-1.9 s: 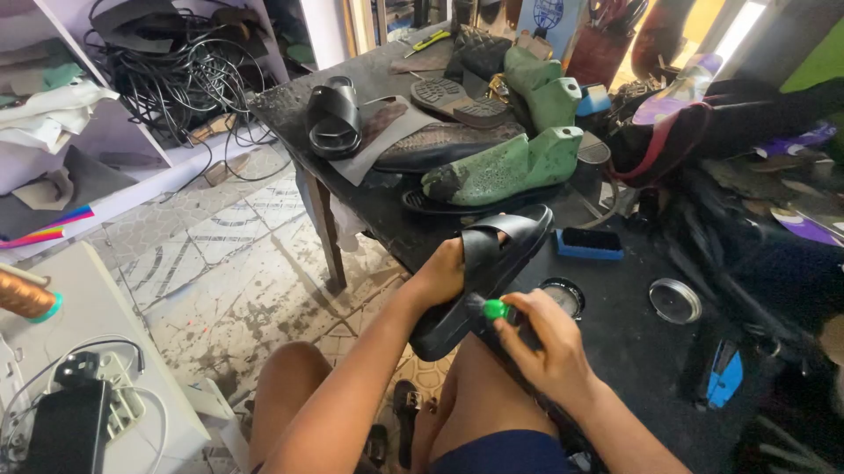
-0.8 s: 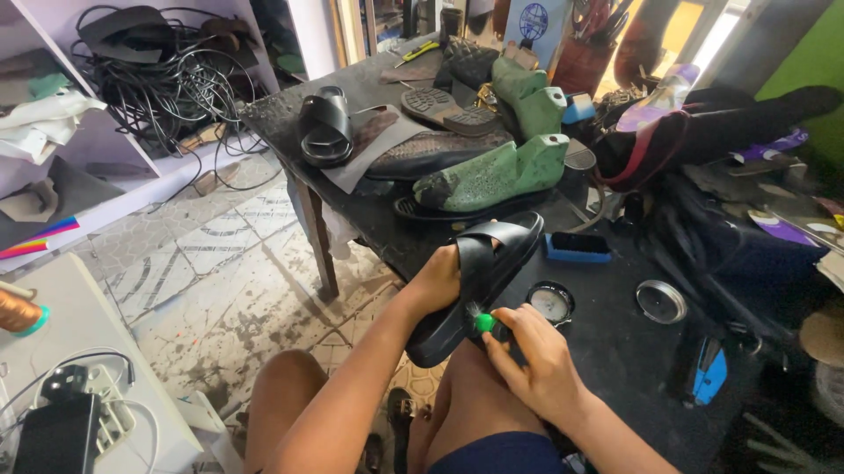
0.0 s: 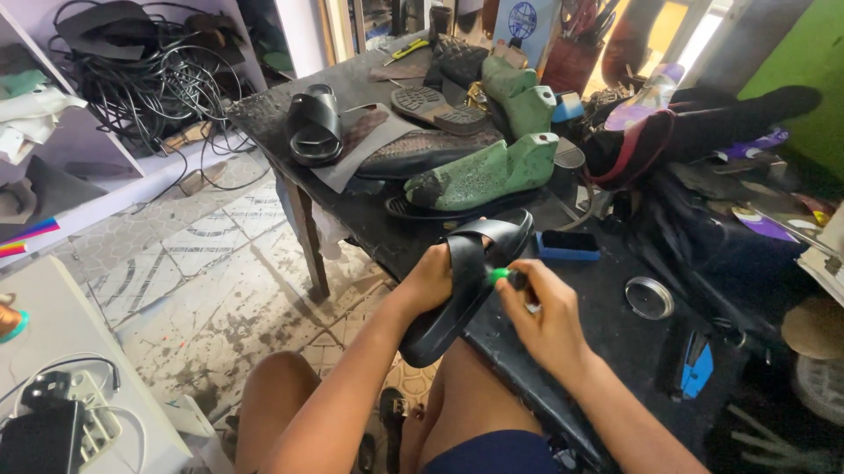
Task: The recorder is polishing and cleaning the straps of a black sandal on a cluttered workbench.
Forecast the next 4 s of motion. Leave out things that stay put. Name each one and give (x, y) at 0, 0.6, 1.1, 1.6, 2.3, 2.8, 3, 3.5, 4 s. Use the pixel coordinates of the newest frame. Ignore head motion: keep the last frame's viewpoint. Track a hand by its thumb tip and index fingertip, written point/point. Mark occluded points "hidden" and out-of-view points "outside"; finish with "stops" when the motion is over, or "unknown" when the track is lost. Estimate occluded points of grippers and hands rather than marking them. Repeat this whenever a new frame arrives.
black cross-strap sandal: (470, 282) (471, 279) (471, 280) (468, 283) (471, 288) (480, 297) (479, 292) (486, 294) (485, 300)
small green and black polish brush: (500, 276) (496, 280) (468, 302) (488, 256) (487, 265) (495, 244) (488, 308) (503, 309) (508, 285)
left hand: (471, 265)/(486, 241) (463, 263)/(483, 241) (469, 268)/(482, 249) (480, 271)/(486, 248) (480, 270)/(492, 253) (483, 282)/(490, 277) (482, 276)/(497, 258) (488, 284)/(495, 275) (483, 289)/(493, 282)
right hand: (506, 279)/(516, 266) (494, 297)/(502, 282) (472, 312)/(477, 290) (491, 273)/(496, 256) (491, 276)/(496, 258) (498, 259)/(504, 241) (494, 310)/(499, 293) (508, 313)/(514, 293) (510, 293)/(516, 275)

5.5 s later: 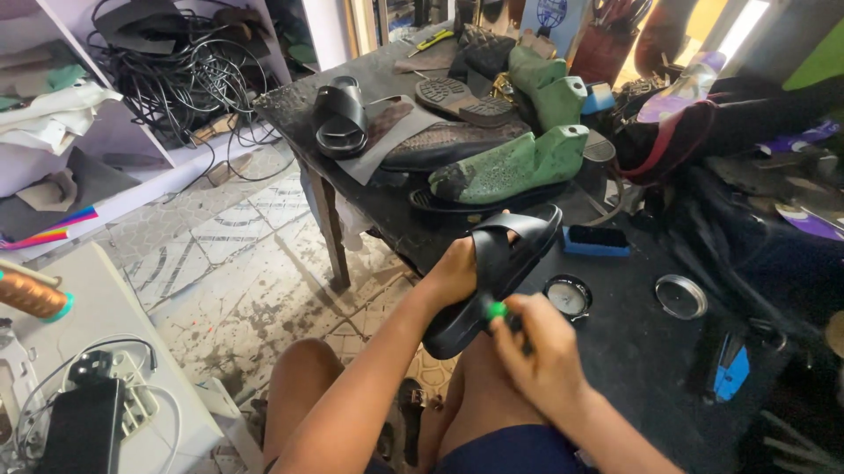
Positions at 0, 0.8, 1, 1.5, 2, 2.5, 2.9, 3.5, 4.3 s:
small green and black polish brush: (496, 311) (456, 352) (490, 324) (480, 347) (531, 262) (533, 252) (498, 299) (501, 300) (542, 253)
right hand: (495, 323)/(502, 307) (457, 368)/(462, 349) (487, 337)/(495, 325) (478, 359)/(485, 341) (527, 274)/(539, 262) (530, 263)/(540, 251) (497, 314)/(506, 298) (509, 304)/(516, 287) (537, 266)/(546, 247)

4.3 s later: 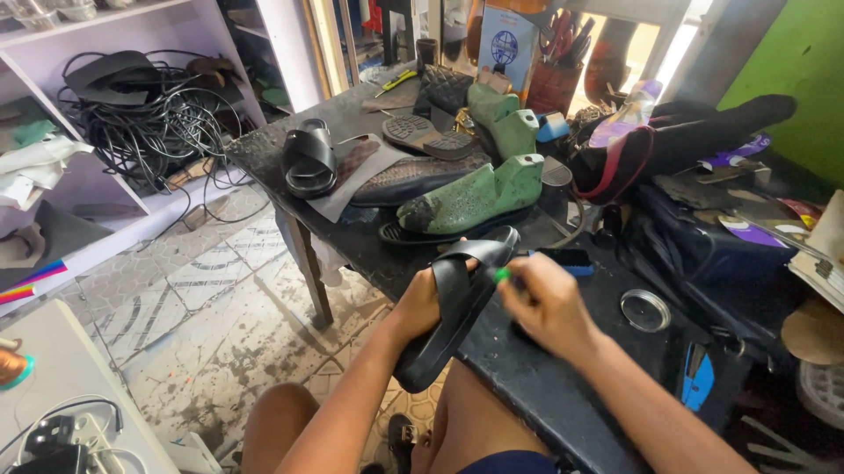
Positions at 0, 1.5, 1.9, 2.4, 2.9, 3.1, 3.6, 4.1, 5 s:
black cross-strap sandal: (458, 303) (451, 298) (456, 302) (464, 302) (453, 297) (453, 294) (453, 290) (460, 277) (436, 270)
small green and black polish brush: (501, 275) (455, 337) (437, 369) (545, 286) (535, 315) (533, 319) (558, 299) (573, 257) (494, 248)
left hand: (463, 287)/(473, 260) (456, 278)/(465, 253) (457, 283)/(470, 262) (465, 292)/(475, 285) (432, 295)/(452, 284) (420, 284)/(435, 264) (428, 259)/(449, 270) (458, 238)/(478, 233) (405, 251)/(428, 223)
right hand: (497, 288)/(504, 269) (465, 334)/(467, 313) (436, 386)/(440, 361) (547, 291)/(550, 284) (535, 323)/(543, 309) (531, 330)/(537, 311) (555, 304)/(558, 298) (584, 258)/(584, 247) (483, 260)/(490, 254)

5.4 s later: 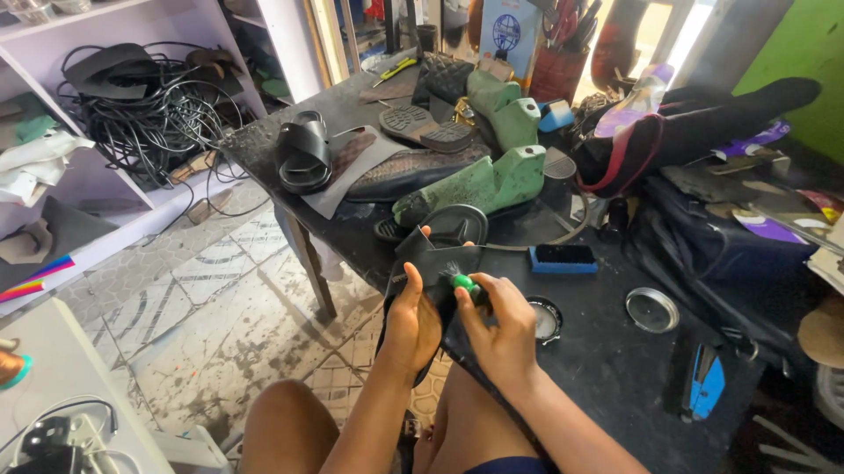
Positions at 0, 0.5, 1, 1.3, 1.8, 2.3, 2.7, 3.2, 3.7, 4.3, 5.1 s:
small green and black polish brush: (463, 283) (470, 277) (480, 266) (468, 280) (476, 268) (500, 262) (483, 271) (493, 274) (461, 296) (448, 298) (460, 281)
left hand: (404, 262)/(427, 229) (388, 265)/(413, 231) (394, 265)/(417, 231) (399, 268)/(422, 233) (411, 270)/(449, 236) (413, 269)/(455, 238) (413, 268)/(473, 256) (407, 269)/(470, 254) (393, 268)/(460, 252) (387, 264)/(461, 248) (365, 266)/(437, 251)
right hand: (475, 278)/(486, 268) (479, 276)/(484, 270) (480, 273)/(487, 270) (476, 276)/(484, 269) (475, 278)/(485, 269) (490, 267)/(499, 260) (481, 279)/(491, 271) (483, 281)/(491, 274) (465, 298)/(473, 287) (446, 303)/(457, 288) (456, 293)/(466, 281)

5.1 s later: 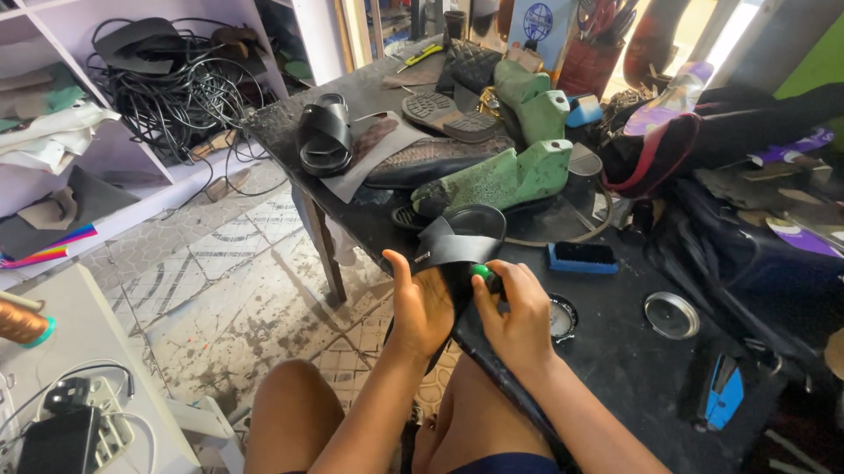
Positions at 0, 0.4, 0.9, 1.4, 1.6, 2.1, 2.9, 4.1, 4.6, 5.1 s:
black cross-strap sandal: (454, 274) (451, 274) (451, 275) (450, 275) (452, 277) (450, 275) (453, 276) (467, 305) (466, 310) (467, 318)
small green and black polish brush: (481, 273) (468, 291) (470, 296) (468, 291) (467, 292) (472, 304) (473, 296) (551, 245) (523, 241) (491, 289)
left hand: (384, 251)/(457, 241) (377, 253)/(453, 246) (380, 252)/(447, 243) (379, 250)/(448, 239) (381, 253)/(449, 243) (377, 249)/(457, 236) (424, 252)/(471, 226) (502, 300)/(527, 285) (518, 315)/(521, 287) (523, 329)/(520, 293)
right hand: (476, 284)/(487, 272) (466, 302)/(477, 290) (466, 306)/(474, 288) (466, 305)/(473, 289) (465, 303)/(471, 287) (466, 312)/(473, 298) (476, 299)/(484, 283) (532, 250)/(537, 249) (506, 242)/(534, 246) (486, 285)/(503, 276)

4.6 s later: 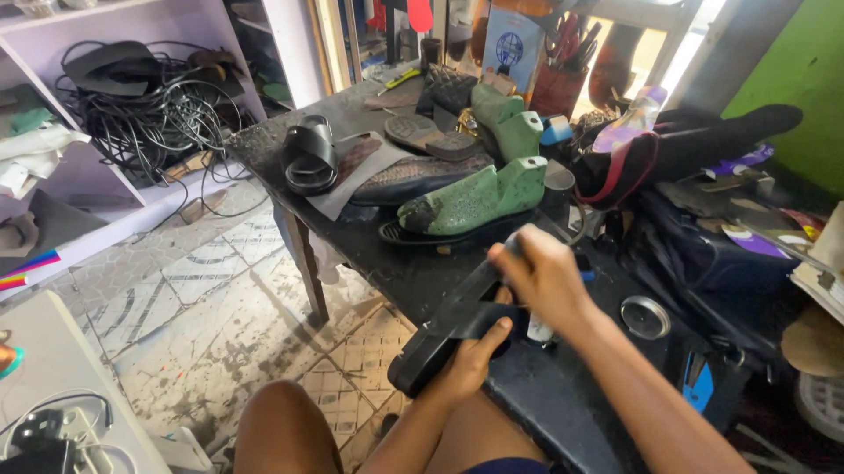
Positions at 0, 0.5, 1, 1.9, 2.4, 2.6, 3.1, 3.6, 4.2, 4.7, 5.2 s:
black cross-strap sandal: (455, 319) (456, 327) (456, 330) (459, 319) (458, 320) (461, 322) (458, 331) (455, 333) (451, 335) (457, 330) (441, 337)
small green and black polish brush: (509, 249) (481, 295) (474, 299) (492, 260) (491, 268) (516, 250) (453, 328) (475, 295) (452, 311) (475, 285) (436, 322)
left hand: (505, 321)/(507, 295) (510, 334)/(505, 301) (516, 342)/(510, 301) (519, 338)/(516, 309) (518, 341)/(513, 311) (519, 344)/(506, 292) (523, 354)/(518, 310) (518, 347)/(506, 296) (517, 343)/(503, 298) (519, 345)/(508, 303) (522, 335)/(515, 296)
right hand: (493, 250)/(519, 254) (476, 291)/(492, 282) (466, 300)/(482, 288) (465, 277)/(492, 276) (469, 280)/(500, 282) (496, 261)/(513, 251) (460, 330)/(466, 307) (476, 301)/(481, 282) (447, 313)/(465, 297) (459, 291)/(476, 288) (436, 318)/(452, 311)

